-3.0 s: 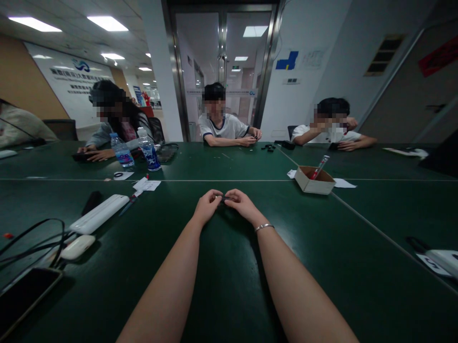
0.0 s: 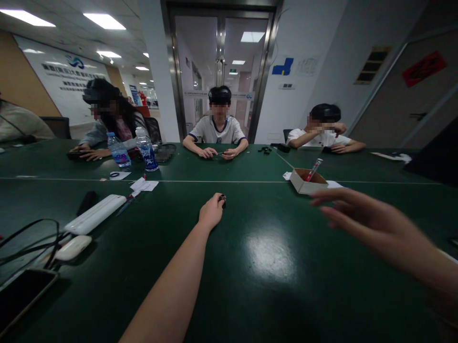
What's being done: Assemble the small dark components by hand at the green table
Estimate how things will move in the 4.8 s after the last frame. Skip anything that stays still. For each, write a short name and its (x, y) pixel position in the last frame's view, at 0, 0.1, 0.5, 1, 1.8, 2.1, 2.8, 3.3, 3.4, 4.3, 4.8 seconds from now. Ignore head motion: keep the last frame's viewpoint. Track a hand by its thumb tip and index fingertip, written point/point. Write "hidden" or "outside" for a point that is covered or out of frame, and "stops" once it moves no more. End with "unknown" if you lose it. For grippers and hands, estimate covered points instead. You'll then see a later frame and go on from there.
left hand: (223, 200)/(225, 198) (222, 198)/(225, 195) (221, 192)/(222, 190) (222, 195)/(220, 194) (220, 192)/(219, 197) (220, 191)/(218, 199) (216, 189)/(215, 205) (217, 189)/(216, 205) (217, 190)/(217, 205) (217, 192)/(218, 190) (218, 195)/(215, 188)
right hand: (312, 207)/(309, 197) (250, 196)/(250, 196) (221, 195)/(222, 194) (225, 196)/(227, 192) (226, 197)/(227, 190) (226, 197)/(227, 190) (225, 199)/(226, 192) (225, 199)/(226, 193) (225, 197)/(225, 193) stops

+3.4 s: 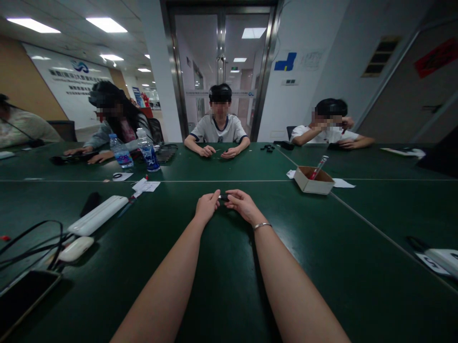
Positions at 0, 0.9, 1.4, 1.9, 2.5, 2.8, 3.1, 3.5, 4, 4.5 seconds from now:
left hand: (219, 190)/(218, 205) (219, 192)/(219, 190) (219, 195)/(216, 188) unknown

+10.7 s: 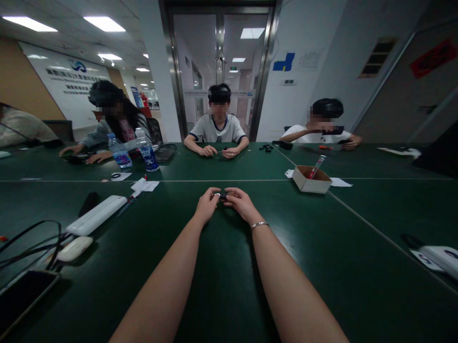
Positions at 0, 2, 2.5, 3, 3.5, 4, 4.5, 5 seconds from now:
small black USB device with silver connector: (223, 195) hidden (266, 212) (226, 195) (222, 197) stops

